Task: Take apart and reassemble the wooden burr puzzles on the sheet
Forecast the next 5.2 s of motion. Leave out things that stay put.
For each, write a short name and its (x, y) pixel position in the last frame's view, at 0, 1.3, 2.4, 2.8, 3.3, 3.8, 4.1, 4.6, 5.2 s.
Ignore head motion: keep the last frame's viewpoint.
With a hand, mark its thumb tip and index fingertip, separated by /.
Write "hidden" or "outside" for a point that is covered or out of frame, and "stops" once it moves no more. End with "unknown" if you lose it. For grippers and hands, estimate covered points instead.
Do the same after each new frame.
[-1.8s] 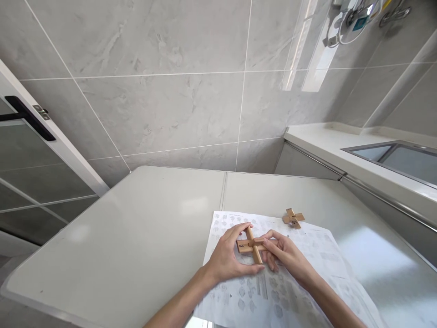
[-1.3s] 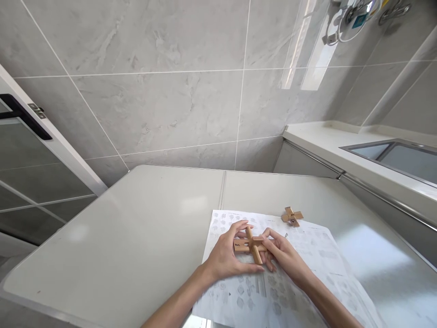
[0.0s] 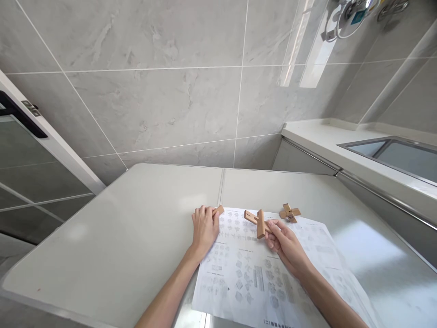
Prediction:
brown wooden slat with T-shaped notch: (254, 220) (254, 234) (243, 225) (245, 228) (246, 227) (237, 220) (233, 216) (229, 212) (225, 213)
brown wooden slat with closed slot: (260, 224) (264, 236) (272, 232) (264, 235) (260, 235) (249, 231) (242, 222) (237, 218) (237, 217)
left hand: (215, 213)/(218, 215) (242, 222)/(242, 226) (234, 222)/(236, 224) (240, 230)/(239, 232) (243, 234)/(242, 228) (246, 240)/(247, 221) (232, 228)/(236, 216) (227, 224)/(231, 211) (248, 251)/(254, 254)
right hand: (269, 220)/(268, 229) (263, 232)/(253, 229) (263, 224)/(266, 227) (259, 226)/(260, 225) (260, 227)/(258, 222) (254, 238)/(249, 223) (255, 238)/(249, 223) (255, 239)/(248, 226) (266, 221)/(264, 214)

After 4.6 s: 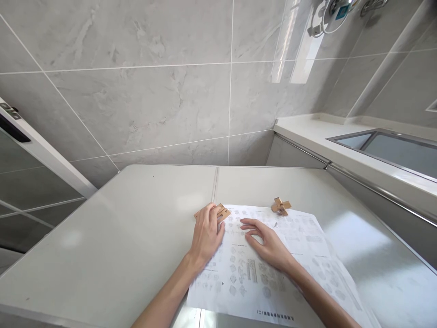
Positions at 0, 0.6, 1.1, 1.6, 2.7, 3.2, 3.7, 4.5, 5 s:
pale notched wooden puzzle block: (280, 206) (280, 206) (280, 203) (244, 219) (238, 241) (238, 231) stops
pale notched wooden puzzle block: (281, 206) (281, 206) (281, 204) (243, 218) (238, 238) (237, 229) (237, 229) (238, 220) (236, 222)
pale notched wooden puzzle block: (280, 208) (280, 208) (279, 205) (244, 218) (242, 240) (240, 228) (239, 227) (245, 218) (243, 224)
left hand: (221, 222)/(223, 209) (241, 247)/(247, 250) (239, 245)/(245, 248) (239, 228)/(232, 212) (249, 268)/(247, 230) (251, 248)/(242, 218) (250, 248)/(243, 220) (244, 236)/(237, 216) (233, 224)/(237, 223)
right hand: (248, 235)/(241, 222) (258, 216)/(256, 210) (268, 210)/(276, 203) (254, 221)/(249, 231) (242, 247)/(239, 251) (246, 237)/(239, 233) (247, 233)/(243, 230) (251, 224)/(249, 222) (247, 229)/(243, 231)

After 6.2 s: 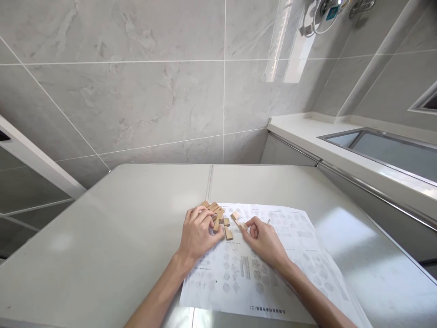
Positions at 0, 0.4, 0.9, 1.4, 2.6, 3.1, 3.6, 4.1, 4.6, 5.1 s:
pale notched wooden puzzle block: (227, 229) (227, 229) (226, 231) hidden (218, 221) stops
pale notched wooden puzzle block: (238, 222) (239, 227) (230, 225) (229, 224) (225, 222) stops
left hand: (219, 226)/(215, 234) (226, 230)/(219, 237) (237, 243)/(234, 224) (228, 233)/(232, 217) (240, 248)/(244, 252) (237, 245)/(240, 251) (237, 244)/(241, 249) (237, 243)/(241, 250) (208, 210)/(207, 214) (208, 208)/(202, 210)
right hand: (243, 228)/(248, 232) (242, 234)/(250, 238) (238, 237)/(231, 237) (238, 238)/(233, 236) (246, 242)/(236, 242) (244, 241)/(235, 241) (243, 241)/(234, 241) (241, 239)/(233, 240) (238, 234)/(233, 239) (239, 233)/(233, 239)

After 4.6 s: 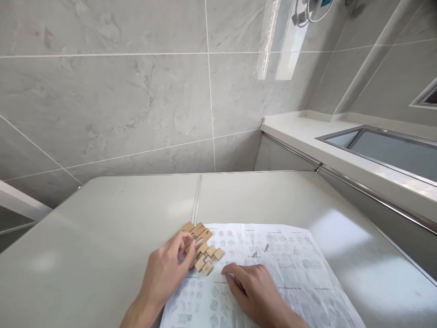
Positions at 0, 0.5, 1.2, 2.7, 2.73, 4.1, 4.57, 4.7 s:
brown notched wooden puzzle slat: (186, 230) (187, 227) (191, 224) (253, 240) (253, 240) (235, 251) (233, 259) (235, 252)
brown wooden slat with T-shaped notch: (196, 231) (196, 232) (198, 232) (256, 252) (256, 252) (249, 259) stops
brown wooden slat with closed slot: (203, 238) (203, 238) (204, 239) (261, 263) (261, 263) (251, 275) stops
left hand: (192, 243)/(191, 247) (193, 237)/(187, 238) (196, 239)/(189, 238) (249, 266)/(240, 278) (249, 267)/(241, 277) (233, 258)/(236, 268) (234, 263)/(237, 263) (234, 264)/(240, 274)
right hand: (231, 274)/(224, 280) (232, 273)/(225, 280) (231, 273)/(224, 277) (263, 229)/(253, 231) (262, 229)/(252, 232) (250, 241)/(238, 238) (250, 243)/(237, 238) (253, 241)/(240, 235)

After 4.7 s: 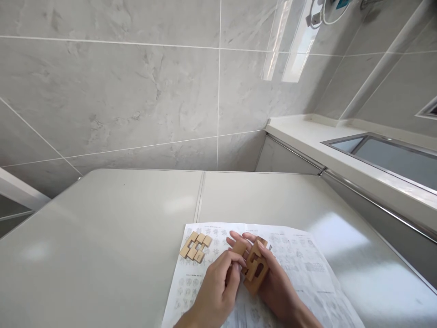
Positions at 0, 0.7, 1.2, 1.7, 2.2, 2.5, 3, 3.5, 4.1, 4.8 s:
brown notched wooden puzzle slat: (238, 251) (227, 251) (234, 256) (230, 253) (230, 255) (232, 257) stops
brown wooden slat with T-shaped notch: (255, 258) (247, 260) (259, 276) (253, 274) (253, 275) stops
brown wooden slat with closed slot: (257, 274) (264, 270) (271, 268) (271, 278) (270, 279) (271, 279) (272, 277) (270, 274) (272, 276) (272, 279)
left hand: (240, 263)/(245, 273) (243, 260)/(237, 280) (250, 274)/(240, 290) (246, 271)/(236, 287) (247, 275)/(239, 290) (247, 277)/(240, 293) stops
right hand: (259, 241)/(245, 235) (266, 238)/(251, 235) (261, 236)/(258, 238) (256, 242)/(249, 250) (256, 240)/(247, 246) (262, 240)/(250, 248) (263, 239)/(254, 249) (268, 242)/(254, 251) stops

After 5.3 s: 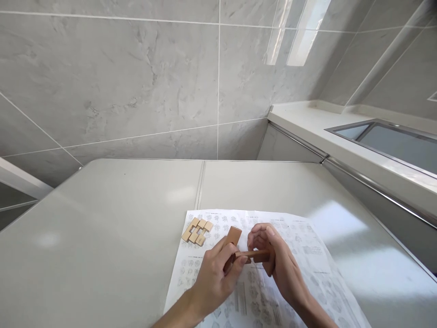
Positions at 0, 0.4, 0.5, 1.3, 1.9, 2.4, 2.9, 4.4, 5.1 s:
brown notched wooden puzzle slat: (232, 240) (232, 239) (232, 240) (228, 236) (220, 226) (220, 226) (220, 227) (241, 233) (227, 225)
brown wooden slat with T-shaped notch: (252, 256) (251, 256) (252, 256) (250, 251) (236, 236) (236, 235) (237, 235) (253, 259) (228, 223)
brown wooden slat with closed slot: (270, 261) (269, 262) (270, 262) (266, 254) (249, 238) (248, 235) (248, 235) hidden (261, 219)
left hand: (244, 254)/(239, 270) (243, 255)/(239, 270) (244, 256)/(239, 271) (238, 245)/(232, 265) (223, 229)/(222, 251) (225, 230)/(224, 250) (226, 230)/(225, 251) (239, 246)/(252, 265) (232, 234)/(236, 253)
right hand: (266, 225)/(252, 237) (266, 225)/(252, 237) (267, 225)/(252, 238) (270, 225)/(248, 225) (253, 245)/(247, 215) (254, 239)/(245, 215) (248, 240)/(244, 216) unknown

